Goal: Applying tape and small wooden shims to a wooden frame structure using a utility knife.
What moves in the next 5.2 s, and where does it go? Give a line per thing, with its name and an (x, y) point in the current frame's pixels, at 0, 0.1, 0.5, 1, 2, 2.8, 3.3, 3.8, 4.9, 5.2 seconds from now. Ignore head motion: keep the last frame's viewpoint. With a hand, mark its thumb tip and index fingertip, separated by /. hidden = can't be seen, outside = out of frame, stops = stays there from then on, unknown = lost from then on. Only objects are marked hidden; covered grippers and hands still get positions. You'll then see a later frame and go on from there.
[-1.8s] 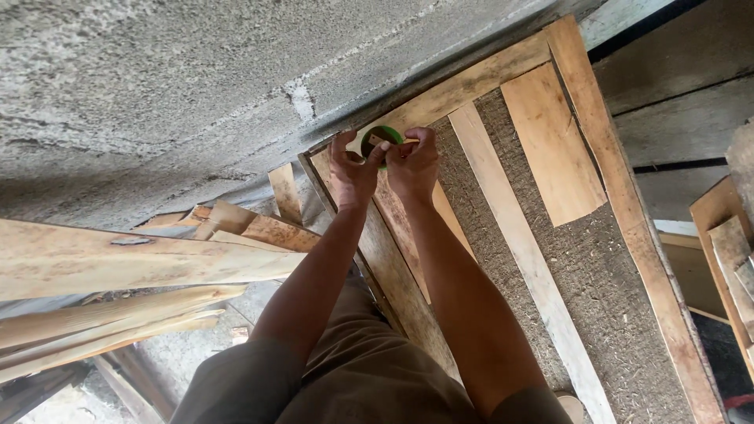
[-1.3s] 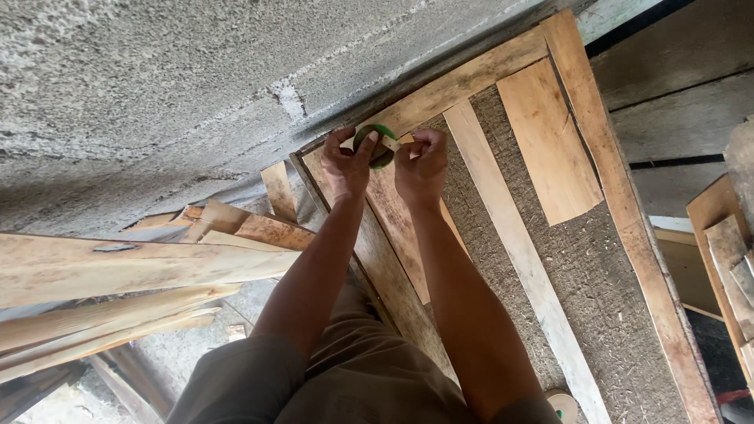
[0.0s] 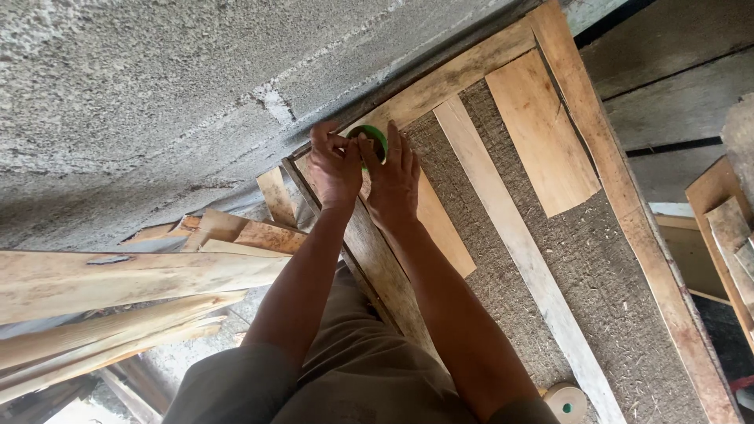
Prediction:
short strip of brown paper tape: (360, 140) (362, 141) (396, 165) (516, 208) (621, 239) (620, 230) (618, 229) (622, 228) (638, 222) (637, 233)
wide wood veneer sheet: (542, 133) (542, 133) (542, 133) (542, 133) (570, 173) (572, 170) (574, 169) (576, 168) (571, 167) (569, 170)
left hand: (350, 137)/(336, 127) (350, 139)/(338, 128) (387, 161)/(371, 144) (495, 188)/(485, 169) (519, 140)/(532, 107) (545, 143)/(547, 104) (554, 148)/(550, 103) (553, 146)/(550, 101) stops
right hand: (373, 175)/(362, 132) (377, 179)/(366, 135) (400, 174)/(414, 159) (512, 214)/(510, 213) (560, 242)/(622, 242) (559, 238)/(625, 232) (557, 239)/(620, 231) (558, 239)/(621, 231) (596, 223)/(638, 221) (595, 232)/(628, 244)

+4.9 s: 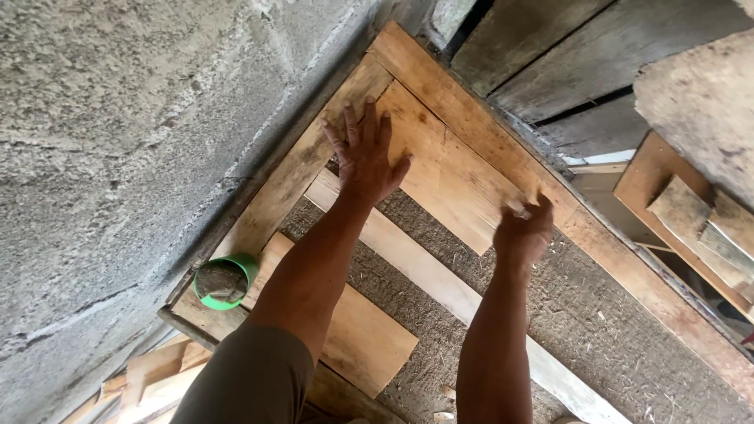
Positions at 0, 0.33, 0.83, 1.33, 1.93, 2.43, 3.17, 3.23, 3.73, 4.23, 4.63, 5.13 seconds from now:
short strip of brown paper tape: (538, 193) (546, 199) (549, 206) (544, 201) (464, 140) (387, 80) (386, 78) (386, 79) (384, 79) (380, 76) (379, 68) (380, 64)
wide wood veneer sheet: (445, 168) (448, 168) (448, 171) (445, 169) (440, 169) (423, 154) stops
right hand: (500, 209)/(538, 192) (507, 213)/(544, 211) (503, 213)/(543, 212) (498, 213)/(540, 208) (486, 146)/(494, 140) (393, 77)/(397, 73) (383, 80)/(398, 74) (383, 81)/(397, 73) (380, 83)/(402, 68) (383, 86)/(411, 77) (382, 73)/(408, 76) (389, 56)/(404, 67)

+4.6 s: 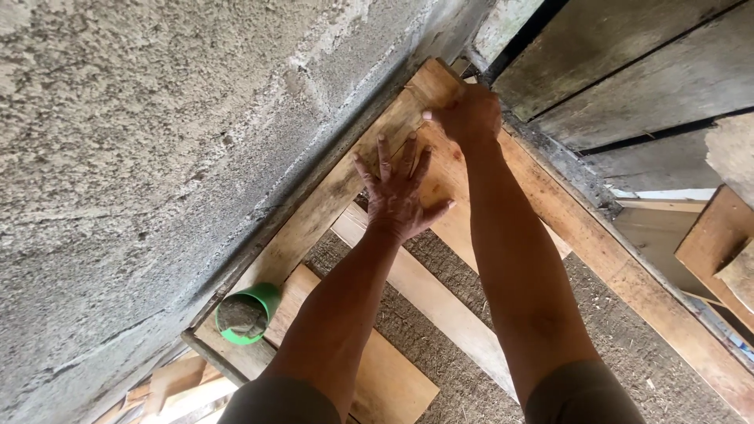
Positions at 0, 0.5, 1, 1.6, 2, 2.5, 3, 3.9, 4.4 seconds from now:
right hand: (424, 115)/(450, 119) (434, 100)/(447, 113) (424, 110)/(463, 113) (425, 109)/(460, 110) (426, 111)/(463, 114) (416, 123)/(466, 98) (432, 105)/(454, 118) (418, 112)/(461, 105) (418, 119)/(460, 98)

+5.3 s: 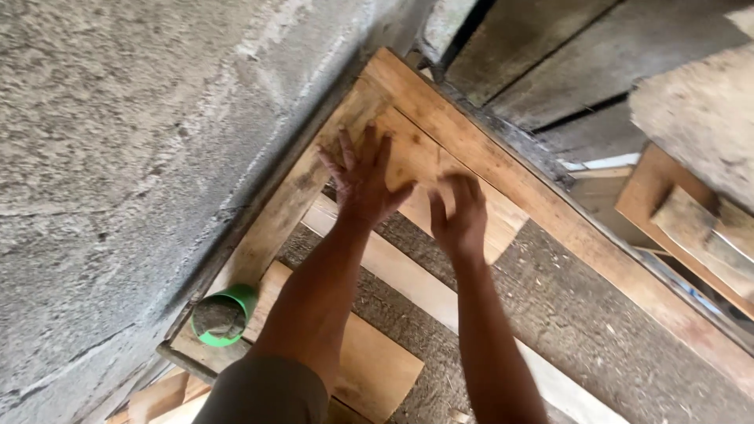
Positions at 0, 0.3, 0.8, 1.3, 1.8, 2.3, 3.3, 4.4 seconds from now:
left hand: (415, 188)/(387, 131) (411, 181)/(386, 132) (416, 182)/(372, 127) (482, 251)/(457, 200) (476, 381)/(475, 340) (473, 361)/(472, 349) (515, 402)/(524, 400) (516, 418)/(524, 412)
right hand: (433, 189)/(442, 178) (460, 340)/(467, 330) outside outside outside outside outside outside

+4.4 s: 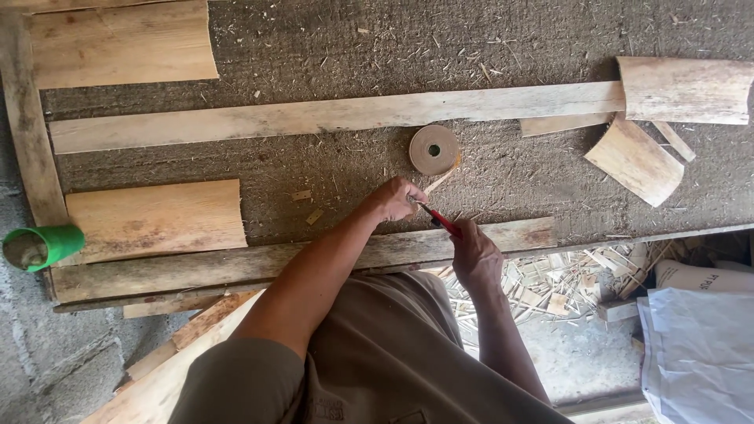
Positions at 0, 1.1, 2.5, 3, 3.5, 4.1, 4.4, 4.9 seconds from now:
red utility knife: (443, 221) (456, 224) (444, 187) stops
short strip of brown paper tape: (434, 185) (413, 193) (182, 229) (62, 236) outside (8, 236) (12, 239) (4, 240)
left hand: (414, 212)/(425, 203) (394, 218)/(410, 182) (178, 230)/(150, 215) (57, 237)/(29, 241) outside (3, 242)/(18, 265) outside/(12, 267) (5, 264)/(38, 269)
right hand: (457, 229)/(458, 230) (468, 232)/(465, 229) (188, 226)/(187, 220) (69, 225)/(68, 226) outside outside (8, 234)/outside (7, 234)/outside

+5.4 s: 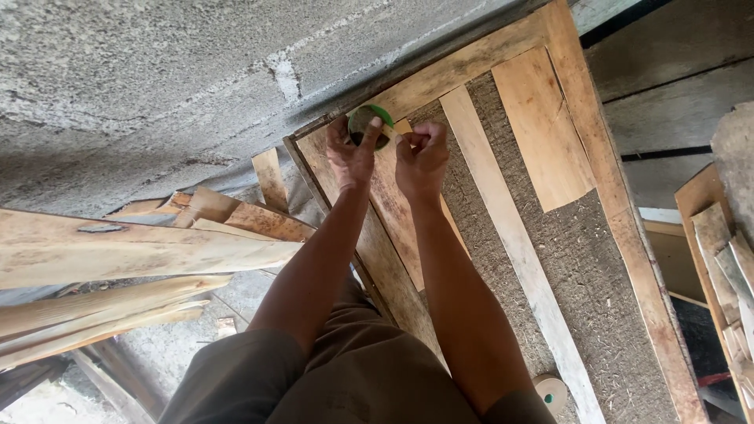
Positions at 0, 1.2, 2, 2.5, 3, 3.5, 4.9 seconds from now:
short strip of brown paper tape: (389, 132) (371, 127) (399, 143) (479, 184) (562, 177) (572, 138) (560, 93)
left hand: (377, 123)/(347, 118) (364, 129)/(346, 117) (385, 149)/(368, 134) (472, 184)/(462, 164) (538, 144)/(545, 122) (544, 138)/(555, 106) (550, 131)/(561, 100)
right hand: (398, 136)/(417, 129) (377, 120)/(396, 113) (417, 144)/(417, 142) (490, 184)/(488, 183) (571, 181)/(568, 183) (573, 137)/(573, 137) (566, 88)/(569, 92)

